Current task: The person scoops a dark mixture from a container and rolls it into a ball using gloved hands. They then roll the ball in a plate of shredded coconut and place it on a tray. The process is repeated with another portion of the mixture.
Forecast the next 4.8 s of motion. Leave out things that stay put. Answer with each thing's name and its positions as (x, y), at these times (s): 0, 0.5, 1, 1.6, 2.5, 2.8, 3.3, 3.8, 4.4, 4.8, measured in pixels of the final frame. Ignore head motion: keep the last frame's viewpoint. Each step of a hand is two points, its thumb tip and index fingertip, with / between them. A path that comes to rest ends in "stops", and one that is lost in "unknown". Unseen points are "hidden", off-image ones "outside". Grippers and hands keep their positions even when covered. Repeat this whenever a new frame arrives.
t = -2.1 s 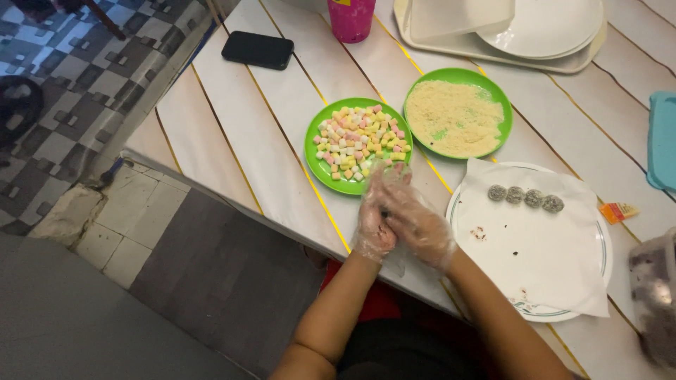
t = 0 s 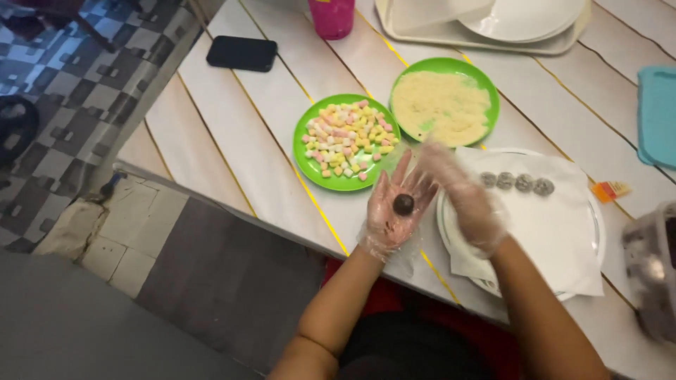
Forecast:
dark chocolate ball: (402, 205) (402, 207) (401, 209) hidden hidden hidden (393, 209) (400, 207) (396, 219) (405, 214)
left hand: (382, 171)/(407, 152) (380, 175)/(408, 155) (393, 179)/(414, 165) (370, 170)/(399, 148) (390, 177)/(416, 157) (385, 183)/(416, 165) (369, 168)/(397, 146) (392, 172)/(408, 153) (386, 174)/(408, 156) (386, 174)/(412, 155)
right hand: (430, 162)/(423, 146) (394, 212)/(407, 187) (448, 185)/(430, 161) (399, 247)/(392, 217) (396, 247)/(390, 216) (422, 215)/(414, 183) (406, 246)/(396, 214) (415, 238)/(393, 204) (430, 214)/(426, 193) (400, 218)/(403, 200)

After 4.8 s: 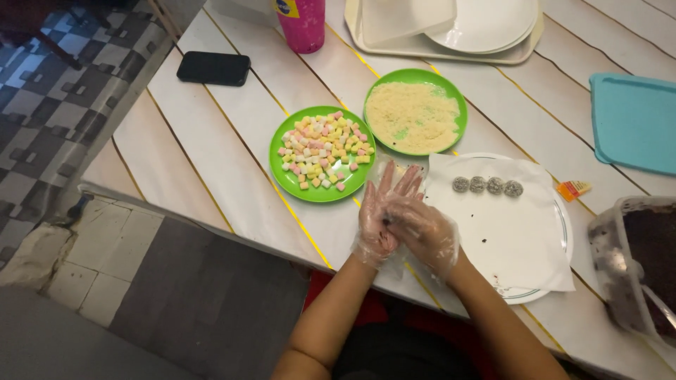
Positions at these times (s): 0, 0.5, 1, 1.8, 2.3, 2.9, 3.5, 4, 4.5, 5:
dark chocolate ball: (387, 221) hidden hidden (394, 204) hidden hidden hidden (398, 217) stops
left hand: (366, 181)/(391, 162) (377, 181)/(393, 160) (359, 181)/(381, 158) (368, 179)/(384, 159) (371, 179)/(391, 159) (358, 178)/(382, 157) (366, 179)/(385, 156) (382, 182)/(403, 167) (374, 178)/(401, 164) (386, 182)/(401, 162)
right hand: (382, 224)/(384, 207) (392, 234)/(382, 210) (393, 239)/(381, 216) (394, 227)/(387, 196) (387, 244)/(382, 217) (402, 225)/(396, 201) (391, 247)/(380, 214) (430, 192)/(428, 187) (394, 231)/(391, 203) (393, 244)/(385, 203)

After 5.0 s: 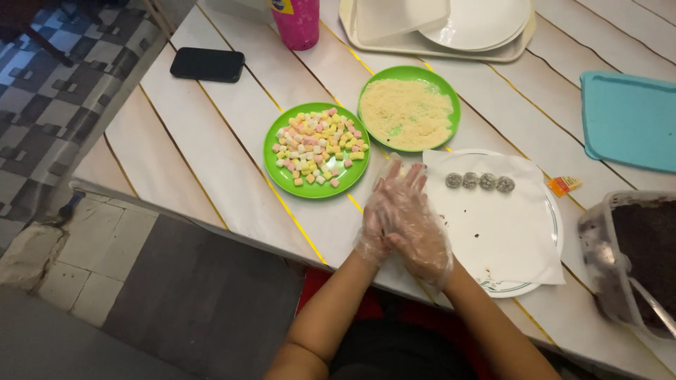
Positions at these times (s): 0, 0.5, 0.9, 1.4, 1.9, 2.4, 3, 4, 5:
left hand: (380, 176)/(395, 156) (375, 174)/(399, 155) (380, 178)/(404, 161) (364, 176)/(389, 157) (364, 177)/(392, 161) (364, 181)/(391, 156) (358, 174)/(383, 154) (365, 174)/(389, 157) (356, 170)/(377, 150)
right hand: (387, 237)/(380, 197) (397, 217)/(391, 188) (393, 219)/(392, 193) (375, 240)/(363, 219) (403, 208)/(385, 189) (389, 208)/(386, 175) (377, 236)/(372, 206) (397, 220)/(378, 195) (383, 229)/(375, 201)

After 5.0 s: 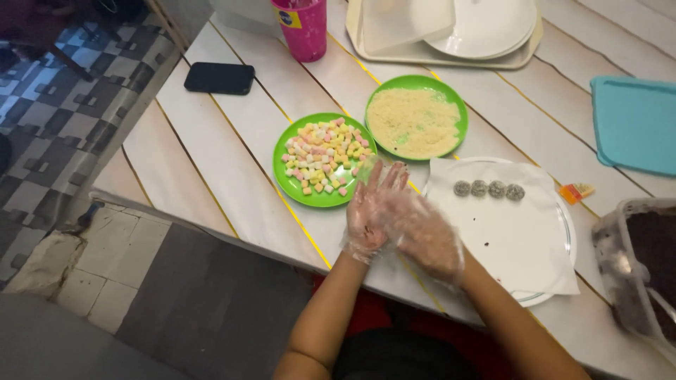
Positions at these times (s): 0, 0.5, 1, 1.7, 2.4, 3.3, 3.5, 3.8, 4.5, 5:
dark chocolate ball: hidden (387, 213) (386, 216) (385, 219) (398, 107) (393, 101) (391, 103) (394, 108) (396, 107) (400, 111)
left hand: (361, 179)/(382, 159) (375, 177)/(393, 160) (364, 182)/(388, 164) (359, 180)/(384, 163) (214, 150)/(208, 140) (223, 141)/(224, 136) (218, 139)/(219, 137) (220, 138)/(221, 137) (221, 137)/(224, 138) (228, 136)/(227, 137)
right hand: (388, 238)/(380, 210) (406, 259)/(391, 248) (396, 221)/(396, 188) (378, 228)/(373, 205) (403, 99)/(405, 99) (395, 91)/(396, 85) (389, 97)/(386, 88) (405, 96)/(407, 81) (397, 110)/(399, 92) (401, 113)/(405, 91)

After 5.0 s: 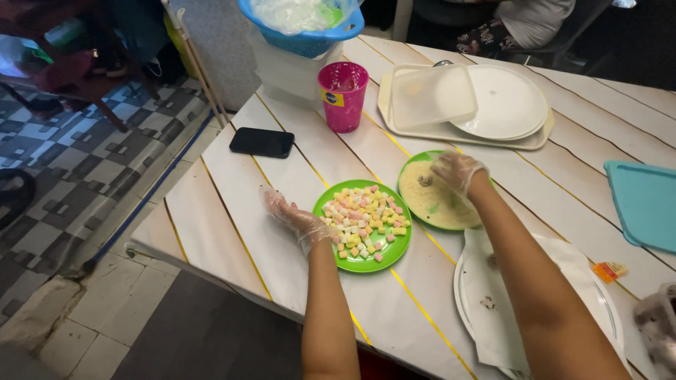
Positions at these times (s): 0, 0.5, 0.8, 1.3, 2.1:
dark chocolate ball: (425, 180) (428, 181) (428, 181) (440, 200) (428, 186)
right hand: (426, 182)/(429, 163) (432, 183)/(445, 163) (445, 187)/(444, 180) (430, 188)/(422, 169) (431, 179)/(434, 170)

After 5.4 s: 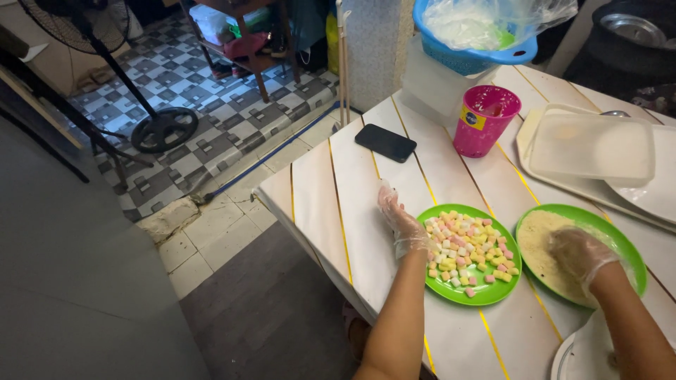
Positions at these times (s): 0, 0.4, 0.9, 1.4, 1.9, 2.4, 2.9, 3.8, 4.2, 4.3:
left hand: (395, 199)/(387, 188) (395, 200)/(385, 188) (395, 198)/(384, 186) (380, 196)/(376, 189) (383, 196)/(378, 190) (393, 200)/(382, 186) stops
right hand: (566, 257)/(554, 245) (560, 257)/(547, 236) (577, 261)/(575, 250) (582, 236)/(588, 233) (544, 246)/(543, 236) (566, 248)/(559, 253) (565, 250)/(561, 235) (557, 245)/(562, 236) (565, 258)/(556, 242) (558, 252)/(560, 236)

